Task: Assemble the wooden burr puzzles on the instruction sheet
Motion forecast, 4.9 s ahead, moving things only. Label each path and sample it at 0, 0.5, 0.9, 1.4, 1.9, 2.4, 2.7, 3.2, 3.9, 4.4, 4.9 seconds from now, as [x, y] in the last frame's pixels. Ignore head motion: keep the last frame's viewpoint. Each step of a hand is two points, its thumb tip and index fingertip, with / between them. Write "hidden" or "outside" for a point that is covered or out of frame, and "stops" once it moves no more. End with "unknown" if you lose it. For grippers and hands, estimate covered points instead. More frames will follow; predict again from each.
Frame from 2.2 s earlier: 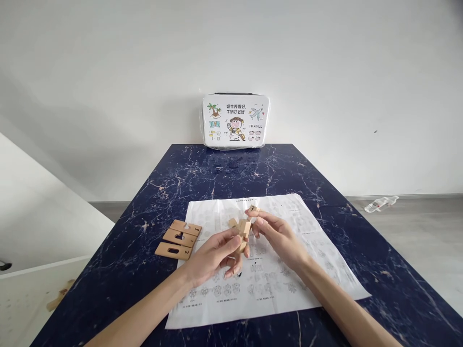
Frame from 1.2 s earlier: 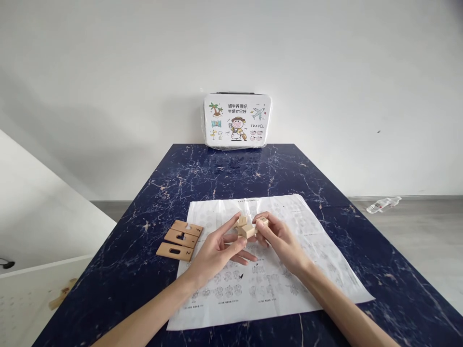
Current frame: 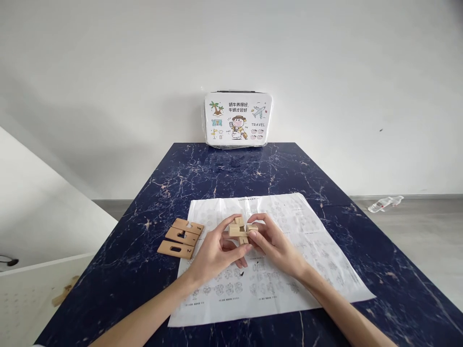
pale wooden burr puzzle: [239, 231] [243, 237] [243, 239] [241, 236] [241, 238] [217, 213] [223, 214] [234, 223] [244, 236] stops
pale notched wooden bar: [245, 229] [243, 233] [242, 235] [241, 231] [241, 234] [217, 211] [222, 212] [232, 220] [242, 232] hidden hidden
pale notched wooden bar: [238, 226] [238, 226] [238, 226] [238, 226] [238, 226] [238, 226] [246, 223] [251, 229] [255, 238] [248, 237] hidden
left hand: [255, 248]/[244, 217] [258, 260]/[250, 222] [257, 261]/[252, 225] [256, 258]/[250, 223] [257, 260]/[251, 226] [232, 216]/[224, 206] [239, 224]/[226, 204] [248, 238]/[236, 209] [256, 258]/[246, 222] [254, 253]/[245, 219] [254, 255]/[248, 223]
right hand: [251, 230]/[247, 226] [250, 229]/[250, 233] [252, 228]/[254, 237] [251, 228]/[253, 236] [250, 228]/[252, 236] [243, 236]/[245, 229] [248, 225]/[251, 231] [252, 228]/[260, 239] [255, 242]/[238, 234] [250, 240]/[236, 237] [253, 231]/[251, 240]

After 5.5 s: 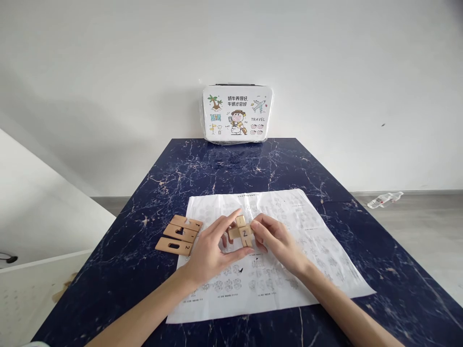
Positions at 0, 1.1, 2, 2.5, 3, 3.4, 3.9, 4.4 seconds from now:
pale wooden burr puzzle: [241, 231] [297, 197] stops
slotted wooden plate marked 1: [186, 223] [185, 228] [209, 224] [230, 224] [222, 221] [223, 218] [236, 216] [235, 222]
slotted wooden plate marked 2: [174, 246] [175, 249] [208, 241] [235, 247] [234, 250] [239, 244] [257, 213] [252, 216]
wooden plate with notched slot: [180, 232] [178, 239] [208, 236] [234, 235] [229, 233] stops
left hand: [252, 251]/[242, 210] [189, 255]/[189, 214] [217, 250]/[211, 214] [239, 231]/[229, 218] [227, 220]/[217, 224] [224, 216]/[217, 226] [228, 219]/[234, 223] [234, 224]/[240, 230]
right hand: [252, 221]/[257, 237] [254, 215]/[253, 225] [252, 218]/[252, 228] [251, 220]/[251, 230] [237, 251]/[235, 241] [238, 247]/[245, 245] [260, 212]/[255, 228] [252, 226]/[247, 203]

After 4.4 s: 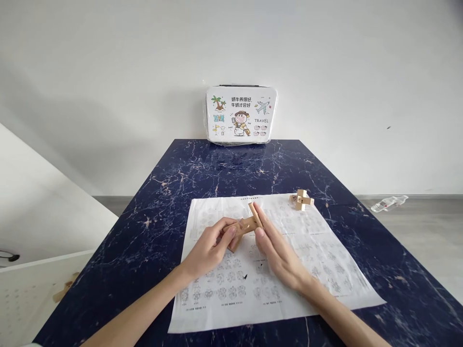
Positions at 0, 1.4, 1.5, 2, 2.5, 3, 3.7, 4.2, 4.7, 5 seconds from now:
slotted wooden plate marked 1: [242, 227] [249, 232] [245, 224] [233, 217] [230, 231] [231, 237] [233, 260] [234, 263] [235, 263] [232, 253]
slotted wooden plate marked 2: [257, 219] [243, 232] [241, 226] [227, 217] [224, 225] [228, 225] [233, 245] [237, 245] [240, 245] [235, 235]
wooden plate with notched slot: [236, 242] [236, 242] [236, 242] [236, 242] [239, 251] [245, 248] [247, 240] [243, 248] [243, 279] [257, 287]
left hand: [239, 228]/[244, 233] [243, 234]/[246, 233] [238, 226]/[242, 230] [222, 210]/[220, 225] [222, 211]/[222, 229] [225, 214]/[223, 231] [240, 227]/[233, 246] [240, 228]/[234, 248] [238, 226]/[236, 246] [232, 220]/[230, 239]
right hand: [257, 230]/[251, 206] [243, 249]/[240, 212] [248, 244]/[246, 209] [243, 241]/[240, 226] [236, 263]/[238, 237] [237, 250]/[246, 250] [253, 231]/[245, 234] [249, 237]/[238, 242] [241, 246]/[236, 242] [245, 232]/[243, 238]

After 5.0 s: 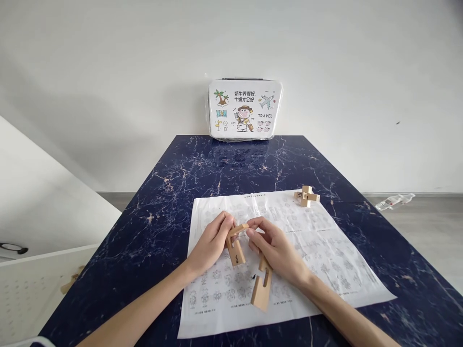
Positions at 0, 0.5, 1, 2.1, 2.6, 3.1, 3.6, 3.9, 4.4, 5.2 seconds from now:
slotted wooden plate marked 1: [234, 249] [255, 265] [262, 269] [240, 260] [235, 256] [234, 257] [232, 253] [259, 206] [252, 214] [243, 230]
slotted wooden plate marked 2: [237, 230] [260, 251] [267, 258] [243, 237] [239, 238] [238, 243] [237, 241] [255, 203] [249, 213] [241, 225]
wooden plate with notched slot: [263, 283] [282, 254] [283, 267] [239, 242] [231, 244] [230, 246] [228, 248] [260, 207] [252, 215] [245, 231]
left hand: [234, 215]/[233, 234] [253, 241]/[252, 254] [259, 252]/[259, 263] [234, 221]/[235, 241] [234, 217]/[233, 238] [236, 220]/[237, 239] [232, 216]/[236, 235] [222, 202]/[233, 211] [236, 216]/[244, 209] [232, 233]/[250, 210]
right hand: [248, 227]/[246, 234] [268, 209]/[270, 215] [268, 211]/[264, 221] [247, 226]/[246, 239] [243, 236]/[245, 244] [241, 242]/[246, 249] [244, 242]/[248, 249] [268, 213]/[267, 219] [262, 217]/[261, 222] [245, 239]/[241, 235]

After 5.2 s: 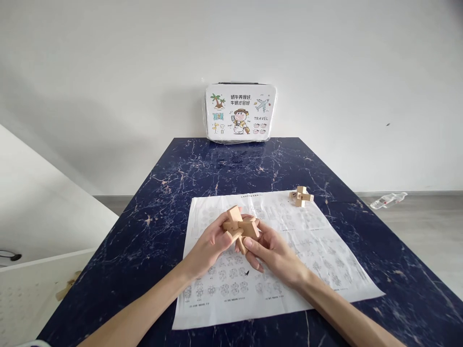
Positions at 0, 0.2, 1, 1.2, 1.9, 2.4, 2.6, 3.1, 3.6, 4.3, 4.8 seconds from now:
slotted wooden plate marked 1: [240, 229] [240, 232] [242, 231] [242, 223] [280, 194] [284, 193] stops
slotted wooden plate marked 2: [238, 225] [239, 226] [240, 227] [240, 220] [281, 194] [284, 193] stops
wooden plate with notched slot: [242, 230] [242, 232] [244, 232] [244, 223] [280, 194] [284, 193] stops
left hand: [230, 233]/[247, 211] [234, 238]/[244, 210] [232, 231]/[249, 215] [230, 225]/[243, 212] [232, 218]/[241, 211] [232, 217]/[241, 212] [237, 218]/[244, 219] [243, 222]/[249, 226] stops
right hand: [243, 238]/[239, 235] [241, 241]/[235, 233] [242, 243]/[237, 244] [245, 232]/[241, 239] [279, 201]/[281, 197] [273, 204]/[270, 206] [254, 218]/[251, 226] [241, 233]/[234, 233] [240, 232]/[235, 233] [243, 231]/[238, 233] [245, 227]/[238, 234]

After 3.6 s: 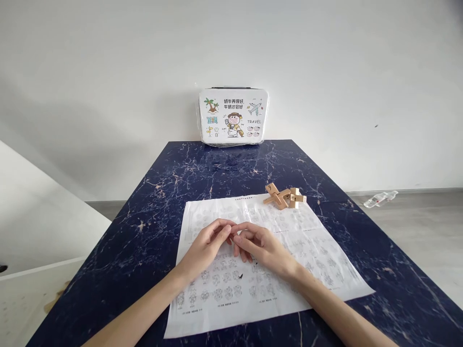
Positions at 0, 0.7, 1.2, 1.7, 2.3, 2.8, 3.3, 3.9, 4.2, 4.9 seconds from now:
pale wooden burr puzzle: [294, 198] [294, 198] [294, 198] [294, 198] [294, 198] [304, 188] [239, 232] [236, 233] [236, 237] [232, 227]
left hand: [233, 225]/[239, 229] [236, 226]/[240, 231] [236, 225]/[241, 231] [229, 222]/[235, 225] [228, 222]/[234, 227] [228, 222]/[234, 229] [233, 232]/[235, 218] [241, 249]/[235, 215] [242, 254]/[238, 216] [235, 235]/[233, 213]
right hand: [232, 236]/[228, 237] [235, 235]/[230, 237] [237, 232]/[231, 239] [245, 221]/[242, 238] [306, 187]/[310, 193] [315, 186]/[308, 197] [248, 235]/[244, 231] [247, 238]/[243, 234] [247, 242]/[245, 237] [243, 243]/[243, 229]

